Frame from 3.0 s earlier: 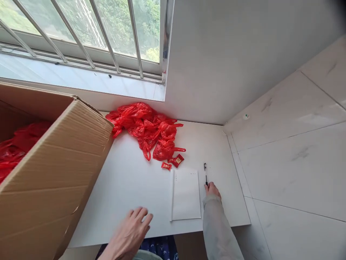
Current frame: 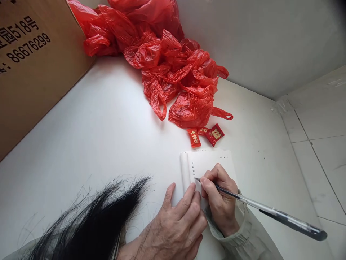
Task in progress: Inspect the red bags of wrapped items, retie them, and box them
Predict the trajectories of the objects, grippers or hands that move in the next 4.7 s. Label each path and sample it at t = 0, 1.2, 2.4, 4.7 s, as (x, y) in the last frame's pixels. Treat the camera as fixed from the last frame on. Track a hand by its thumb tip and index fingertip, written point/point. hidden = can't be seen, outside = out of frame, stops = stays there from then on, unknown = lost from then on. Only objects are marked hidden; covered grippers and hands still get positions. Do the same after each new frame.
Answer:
black and clear pen: (254, 205) (255, 206) (253, 170) (230, 150)
red plastic bag of sweets: (191, 108) (191, 108) (191, 108) (113, 182)
right hand: (203, 177)/(209, 190) (203, 178)/(209, 189) (233, 164)/(239, 174) (123, 193)/(115, 146)

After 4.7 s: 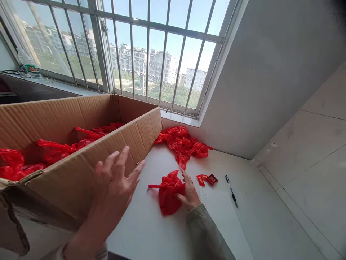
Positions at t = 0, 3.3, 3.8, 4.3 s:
red plastic bag of sweets: (171, 194) (169, 188) (169, 188) (171, 197)

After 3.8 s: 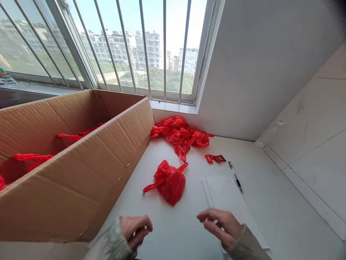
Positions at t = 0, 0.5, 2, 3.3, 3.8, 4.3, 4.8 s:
red plastic bag of sweets: (170, 183) (172, 193) (172, 205) (180, 210) (175, 213) (180, 215) (182, 221)
right hand: (200, 216)/(196, 213) (183, 180)/(183, 183) (214, 178)/(212, 177) (233, 195)/(232, 201) (183, 202)/(177, 200) (190, 221)/(200, 211) (193, 241)/(192, 200)

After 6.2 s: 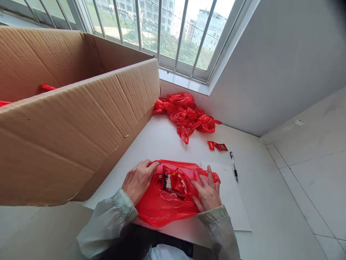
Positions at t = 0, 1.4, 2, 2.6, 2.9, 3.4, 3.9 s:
dark red square packet: hidden (202, 176) (216, 153) stops
red, black and gold snack packet: (170, 181) (170, 181) (168, 181) (207, 182) (212, 184) (168, 180) (172, 184)
small red patterned candy packet: (182, 185) (182, 185) (182, 185) (182, 185) (182, 185) (185, 180) (186, 179)
left hand: (154, 170)/(158, 168) (146, 183)/(158, 165) (149, 181)/(161, 166) (152, 179)/(163, 168) (156, 180)/(166, 169) (155, 179)/(167, 167) (162, 185)/(174, 177)
right hand: (196, 196)/(190, 181) (202, 169)/(206, 169) (170, 183)/(171, 174) (201, 180)/(212, 178) (208, 178)/(217, 177) (186, 179)/(184, 173) (194, 180)/(192, 182)

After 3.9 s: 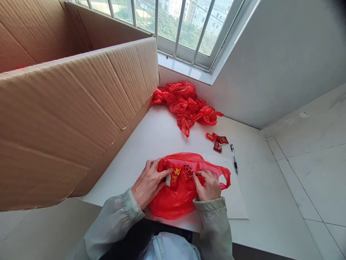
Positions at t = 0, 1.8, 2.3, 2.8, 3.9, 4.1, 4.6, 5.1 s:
red plastic bag of sweets: (178, 186) (181, 174) (177, 160) (183, 161) (184, 196) (185, 200) (185, 195) (184, 198)
red, black and gold snack packet: (172, 177) (174, 167) hidden hidden hidden hidden hidden hidden
right hand: (195, 173)/(193, 174) (268, 175)/(265, 157) (218, 160)/(223, 134) (234, 130)/(227, 140) (194, 163)/(189, 148) (205, 170)/(202, 170) (197, 216)/(196, 188) (204, 177)/(184, 167)

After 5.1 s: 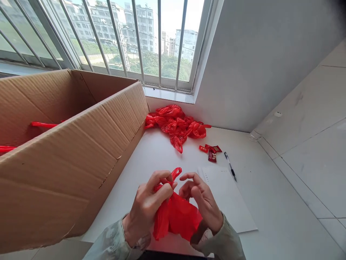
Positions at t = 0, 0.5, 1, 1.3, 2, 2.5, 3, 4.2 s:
red plastic bag of sweets: (176, 213) (175, 211) (170, 201) (171, 204) (164, 200) (165, 202) (163, 201) (161, 201)
left hand: (169, 187)/(168, 203) (165, 216)/(172, 211) (131, 215)/(125, 233) (142, 204)/(145, 226) (162, 206)/(166, 228) (170, 191)/(167, 202) unknown
right hand: (189, 190)/(176, 184) (183, 179)/(180, 185) (199, 172)/(198, 172) (184, 182)/(175, 177) (175, 178)/(170, 184) (181, 179)/(179, 182) (177, 202)/(163, 188) (176, 190)/(166, 193)

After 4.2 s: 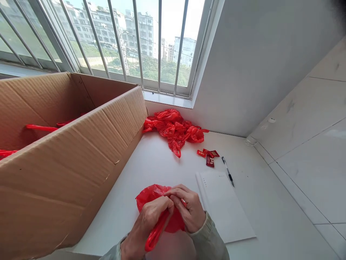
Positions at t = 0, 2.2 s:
red plastic bag of sweets: (161, 207) outside
right hand: (176, 196)/(166, 199) outside

